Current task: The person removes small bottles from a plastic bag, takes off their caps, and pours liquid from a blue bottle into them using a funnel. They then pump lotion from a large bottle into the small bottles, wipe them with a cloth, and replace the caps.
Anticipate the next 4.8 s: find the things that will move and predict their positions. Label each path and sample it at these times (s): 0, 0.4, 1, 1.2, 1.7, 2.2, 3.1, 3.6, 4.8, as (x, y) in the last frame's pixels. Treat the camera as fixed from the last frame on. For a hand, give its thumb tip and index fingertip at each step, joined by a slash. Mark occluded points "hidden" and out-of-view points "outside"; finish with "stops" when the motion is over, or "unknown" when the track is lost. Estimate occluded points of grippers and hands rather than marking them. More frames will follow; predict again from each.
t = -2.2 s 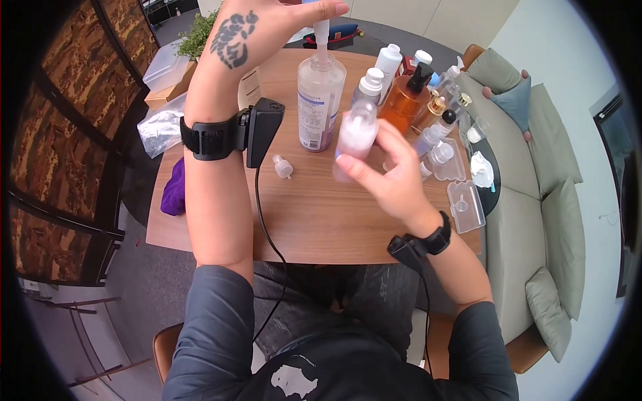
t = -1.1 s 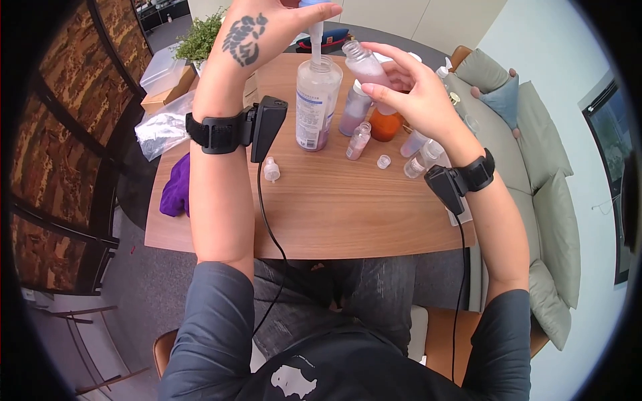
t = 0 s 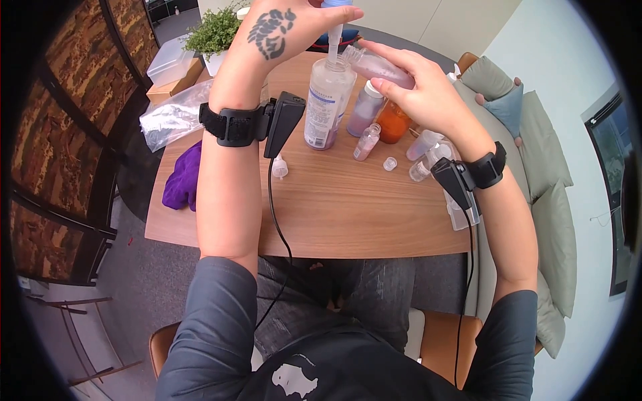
blue pump head: (337, 4) (339, 3) (339, 4) (340, 6) (338, 29) stops
right hand: (378, 81)/(363, 44) (379, 81)/(364, 44) (381, 78)/(363, 45) (380, 76)/(363, 45) (381, 75)/(360, 42) (383, 75)/(363, 45) (385, 70)/(360, 41) (386, 70)/(361, 42) (382, 85)/(372, 49)

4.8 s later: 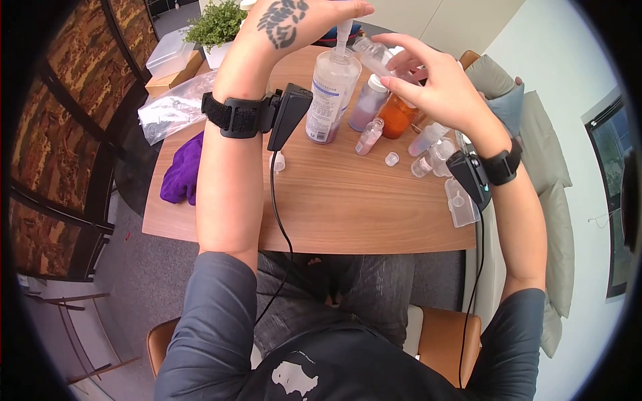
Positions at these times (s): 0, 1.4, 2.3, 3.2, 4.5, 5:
medium clear open bottle: (381, 60) (315, 162) (317, 153) stops
large clear labeled bottle: (331, 97) (330, 89) (329, 90) (328, 89) (326, 89) (329, 84)
left hand: (369, 8)/outside (354, 53)/(342, 15) (346, 55)/(345, 13) (336, 54)/outside (344, 52)/outside (341, 45)/outside
right hand: (388, 79)/(378, 43) (313, 177)/(321, 139) (313, 168)/(324, 130) stops

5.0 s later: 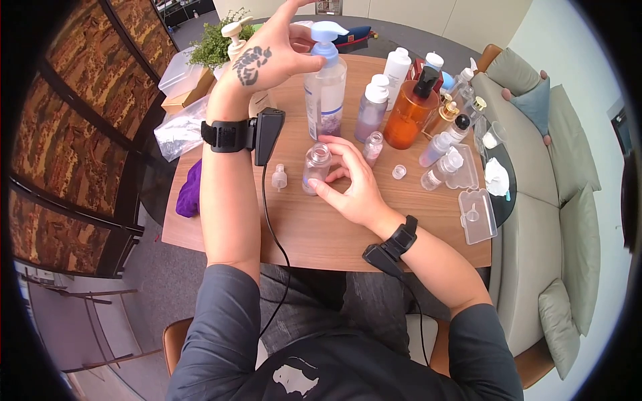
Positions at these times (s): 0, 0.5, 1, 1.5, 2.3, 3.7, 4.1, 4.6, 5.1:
medium clear open bottle: (316, 169) (316, 166) (306, 156) (300, 142) (311, 157) stops
small clear open bottle: (372, 148) (372, 148) (372, 148) (367, 151) (338, 135) (331, 135) (331, 135) (327, 133) (312, 131)
left hand: (320, 60)/(312, 1) (275, 109)/(283, 83) (303, 168)/(308, 143) (299, 150)/(303, 127) (312, 168)/(317, 146) stops
right hand: (313, 184)/(323, 147) (313, 181)/(323, 146) (336, 174)/(346, 153) (364, 153)/(386, 125) (344, 146)/(329, 122) (350, 141)/(323, 126) (350, 139)/(325, 126) (351, 137)/(323, 126) (337, 130)/(314, 129)

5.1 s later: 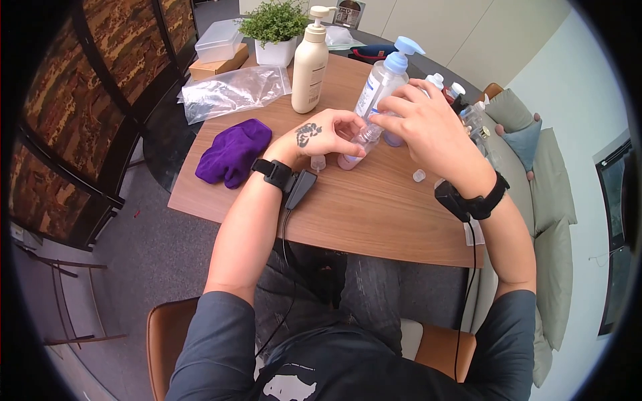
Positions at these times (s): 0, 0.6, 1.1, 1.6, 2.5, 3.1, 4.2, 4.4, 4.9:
medium clear open bottle: (358, 146) (358, 147) (358, 148) (357, 146) (354, 135) (352, 135) (360, 141) (366, 140) (379, 133)
small clear open bottle: (382, 120) (381, 121) (380, 122) (379, 119) (402, 147) stops
cream lotion bottle: (310, 74) (310, 74) (310, 74) (310, 74) (310, 74) (310, 74) (306, 110) (310, 112) (314, 113)
cream pump head: (319, 19) (319, 19) (319, 19) (319, 19) (319, 19) (319, 19) (313, 48) (319, 48) (320, 49)
left hand: (363, 153)/(366, 138) (361, 155)/(367, 137) (361, 156)/(365, 139) (359, 155)/(365, 140) (357, 141)/(360, 125) (339, 109)/(339, 103) (312, 129)/(297, 78) (316, 128)/(288, 70) (322, 76)/(301, 56)
right hand: (401, 125)/(382, 119) (396, 126)/(376, 115) (399, 129)/(379, 117) (400, 133)/(382, 119) (398, 152)/(410, 125) (350, 160)/(366, 129) (350, 160)/(364, 133) (357, 157)/(377, 128) (354, 179)/(350, 154)

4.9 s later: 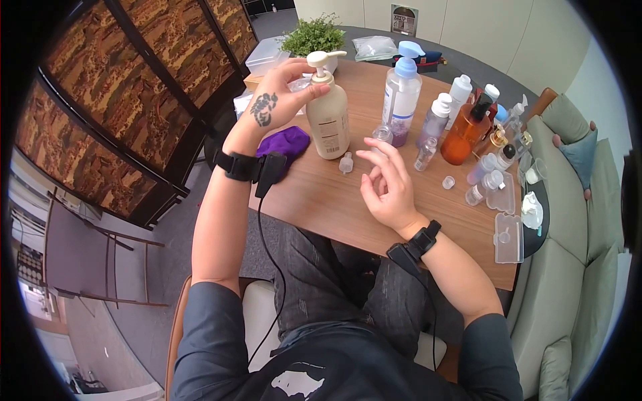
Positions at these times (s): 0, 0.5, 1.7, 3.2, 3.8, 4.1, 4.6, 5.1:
cream pump head: (320, 66) (319, 66) (320, 65) (319, 64) (319, 64) (312, 54) (307, 42) (307, 30)
left hand: (329, 88)/(317, 72) (327, 88)/(320, 76) (328, 88)/(300, 62) (332, 86)/(302, 52) (332, 88)/(301, 56) (332, 76)/(291, 47) (321, 62)/(290, 34) (316, 46)/(301, 20)
right hand: (368, 180)/(360, 156) (328, 134)/(307, 114) (331, 134)/(307, 115) (332, 135)/(305, 115) (333, 135)/(308, 117) (327, 132)/(307, 116) (333, 129)/(318, 116) (380, 166)/(396, 130)

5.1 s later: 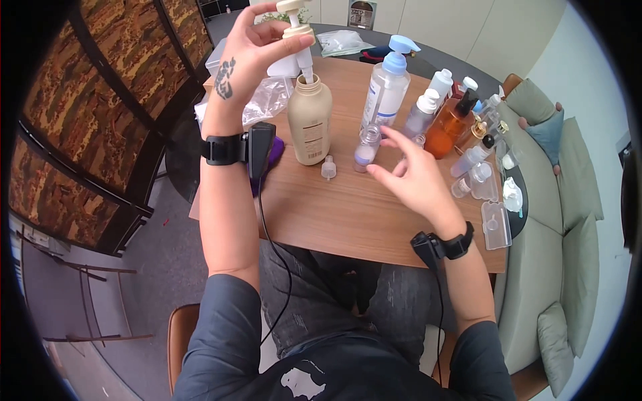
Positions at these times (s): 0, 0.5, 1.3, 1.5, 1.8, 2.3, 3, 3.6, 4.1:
medium clear open bottle: (367, 148) (367, 140) (345, 84) (344, 83) (347, 79) (347, 76) stops
cream pump head: (294, 18) (298, 38) (288, 29) (289, 25) (289, 22) (289, 23) (289, 24) stops
left hand: (304, 37)/(283, 8) (301, 59)/(284, 35) (289, 46)/(275, 27) (287, 41)/(272, 25) stops
right hand: (374, 170)/(386, 130) (362, 150)/(377, 129) (349, 102)/(349, 70) (351, 100)/(344, 66) (356, 96)/(340, 61) (353, 92)/(338, 60) (359, 87)/(341, 58) stops

